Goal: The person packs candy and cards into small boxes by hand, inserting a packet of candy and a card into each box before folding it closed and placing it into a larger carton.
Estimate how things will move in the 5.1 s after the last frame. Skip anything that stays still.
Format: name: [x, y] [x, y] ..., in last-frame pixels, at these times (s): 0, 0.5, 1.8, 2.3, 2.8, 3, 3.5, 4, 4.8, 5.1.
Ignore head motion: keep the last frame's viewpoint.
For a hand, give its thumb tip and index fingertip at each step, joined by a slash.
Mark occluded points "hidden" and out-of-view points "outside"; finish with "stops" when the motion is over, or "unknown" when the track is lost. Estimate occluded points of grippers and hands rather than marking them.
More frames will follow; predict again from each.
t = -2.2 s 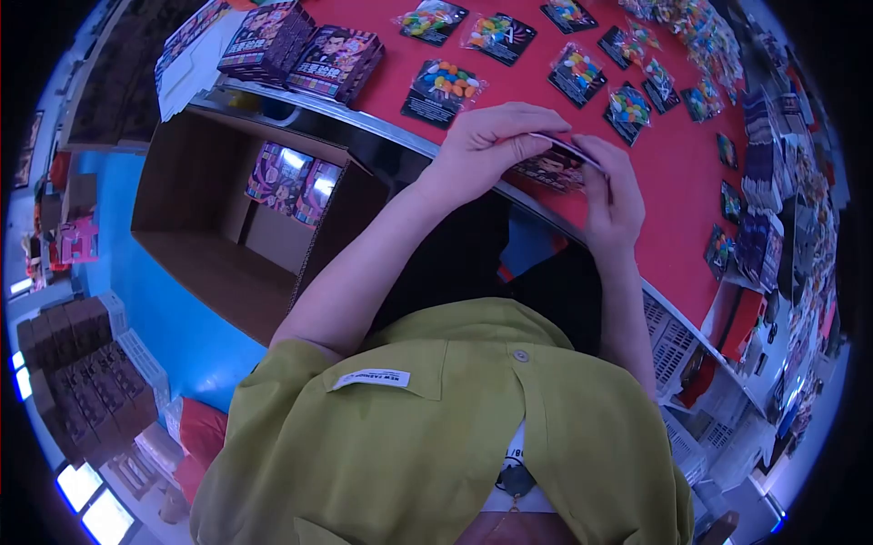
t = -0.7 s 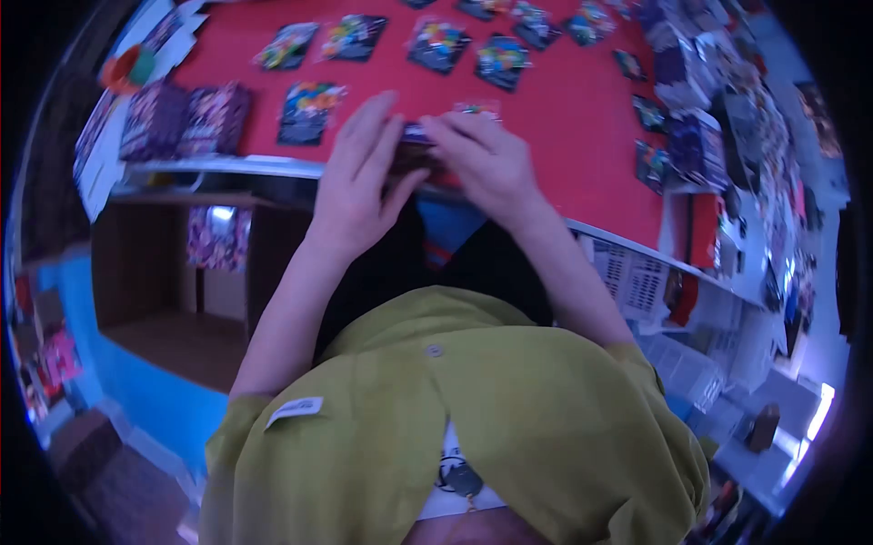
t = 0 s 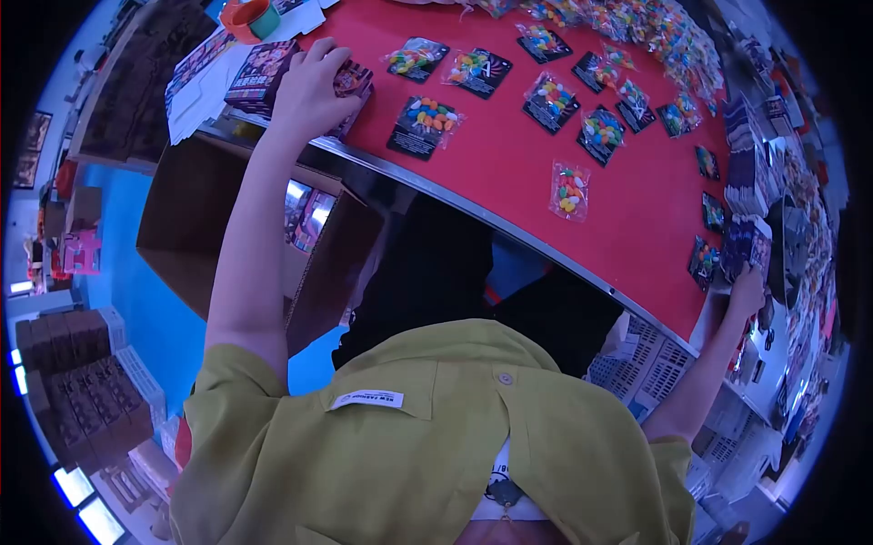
purple printed candy box: [340, 84] [323, 92] stops
purple printed candy box: [754, 249] [776, 241] [512, 207] [495, 226] [492, 232] [510, 194] [509, 180] [500, 188] [501, 186] [389, 191]
left hand: [354, 89]/[345, 45] [349, 91]/[354, 52] [516, 180]/[500, 155] [489, 168]/[484, 165] [493, 172]/[495, 162] [474, 169]/[497, 163] [498, 160]/[511, 148] [495, 198]/[501, 165] [482, 182]/[479, 153] [350, 161]/[406, 156]
right hand: [745, 264]/[751, 273] [776, 275]/[777, 275] [547, 186]/[549, 190] [549, 190]/[539, 178] [523, 254]/[513, 225] [529, 214]/[536, 184] [545, 180]/[535, 157] [525, 204]/[524, 180] [533, 202]/[531, 176] [441, 209]/[430, 183]

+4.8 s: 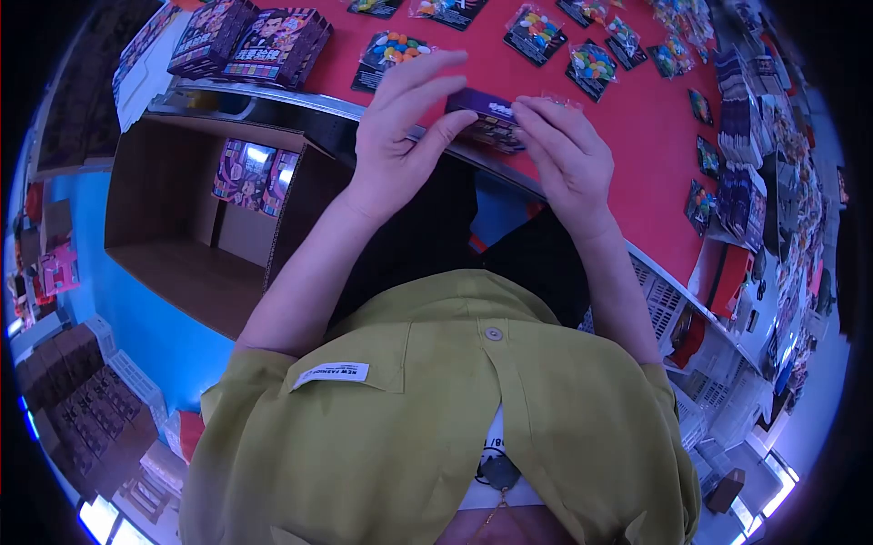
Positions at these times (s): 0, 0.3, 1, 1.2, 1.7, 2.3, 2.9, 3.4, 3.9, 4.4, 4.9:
purple printed candy box: [487, 120] [351, 133] [291, 136] [299, 112] [275, 128] [367, 156] [435, 124] [473, 89] [463, 94] [474, 106] [471, 113]
candy packet with black card: [390, 57] [390, 57] [387, 65] [390, 63] [383, 75] [407, 45] [478, 56] [478, 71] hidden hidden hidden
left hand: [466, 114]/[463, 80] [307, 105]/[374, 92] [297, 141]/[312, 105] [315, 107]/[326, 83] [284, 124]/[302, 94] [354, 124]/[422, 138] [416, 153]/[472, 96] [475, 142]/[497, 91] [438, 72]/[457, 53] [448, 77]/[459, 59] [461, 105]/[463, 88]
right hand: [527, 136]/[524, 106] [419, 149]/[405, 118] [401, 64]/[421, 29] [392, 58]/[417, 36] [377, 70]/[414, 32] [422, 18]/outside [515, 54]/[513, 11] [494, 88]/[493, 62] [479, 103]/[476, 90] [511, 102]/[507, 70] [503, 119]/[496, 90]

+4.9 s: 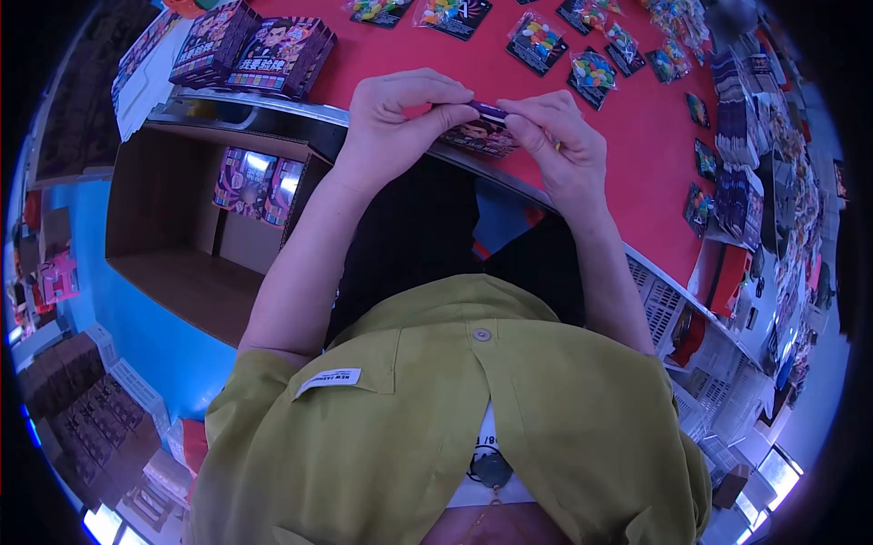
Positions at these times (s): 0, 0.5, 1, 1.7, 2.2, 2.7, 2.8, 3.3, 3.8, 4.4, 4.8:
purple printed candy box: [480, 127] [474, 96] [297, 35] [271, 48] stops
purple printed candy box: [746, 206] [746, 206] [746, 206] [751, 209] [747, 204] [555, 118] [523, 147] [501, 148] [491, 138] [471, 171] [490, 121]
left hand: [470, 119]/[471, 102] [498, 149]/[486, 67] [317, 35]/[312, 11] [311, 21]/outside [480, 44]/[511, 6] [605, 147]/[588, 96] [547, 131]/[562, 119] [526, 138]/[513, 114] [464, 80]/[456, 65] [471, 113]/[475, 98] [441, 93]/[460, 86]
right hand: [510, 131]/[503, 103] [499, 99]/[502, 73] [573, 105]/[575, 78] [750, 199]/[762, 199] [750, 219]/[752, 219] [569, 171]/[588, 143] [561, 164]/[582, 108] [550, 118]/[550, 114] [543, 123]/[541, 92] [508, 193]/[498, 165] [506, 143]/[517, 117]

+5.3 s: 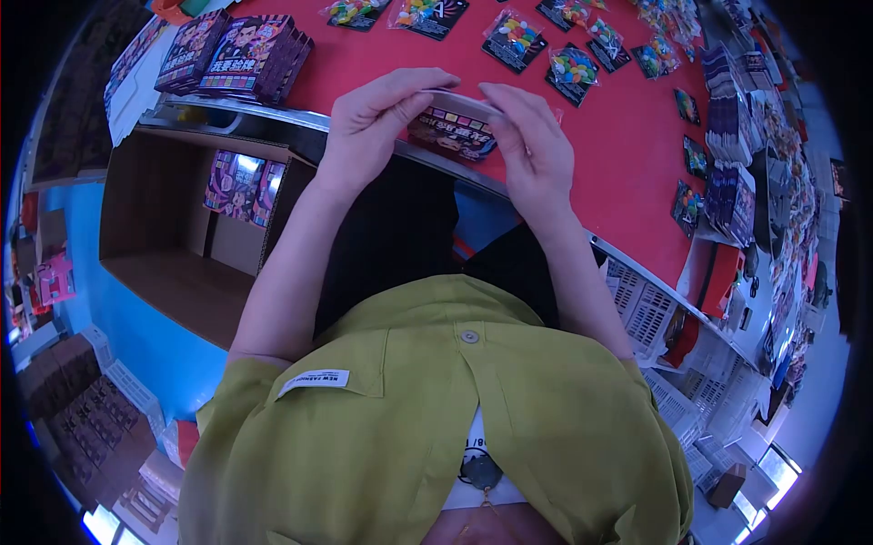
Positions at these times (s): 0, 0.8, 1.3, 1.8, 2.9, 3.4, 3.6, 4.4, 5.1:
purple printed candy box: [456, 127] [454, 134] [455, 126] [481, 96] [457, 108] [486, 136] [473, 137] [452, 105] [445, 119]
candy packet with black card: [572, 74] [572, 74] [572, 74] [572, 74] [559, 83] [536, 35] [512, 64] [451, 85] hidden
left hand: [433, 104]/[446, 78] [435, 123]/[437, 104] [393, 99]/[373, 80] [480, 75]/[503, 69] [460, 106]/[474, 84] [487, 108]/[502, 112] [486, 129]/[500, 116] [421, 98]/[424, 71] [423, 119]/[439, 104]
right hand: [493, 117]/[492, 89] [480, 134]/[470, 114] [480, 140]/[475, 113] [587, 67]/[607, 43] [554, 83]/[582, 70] [576, 36]/[576, 8] [525, 53]/[517, 24] [491, 95]/[482, 52] [467, 132]/[459, 95]

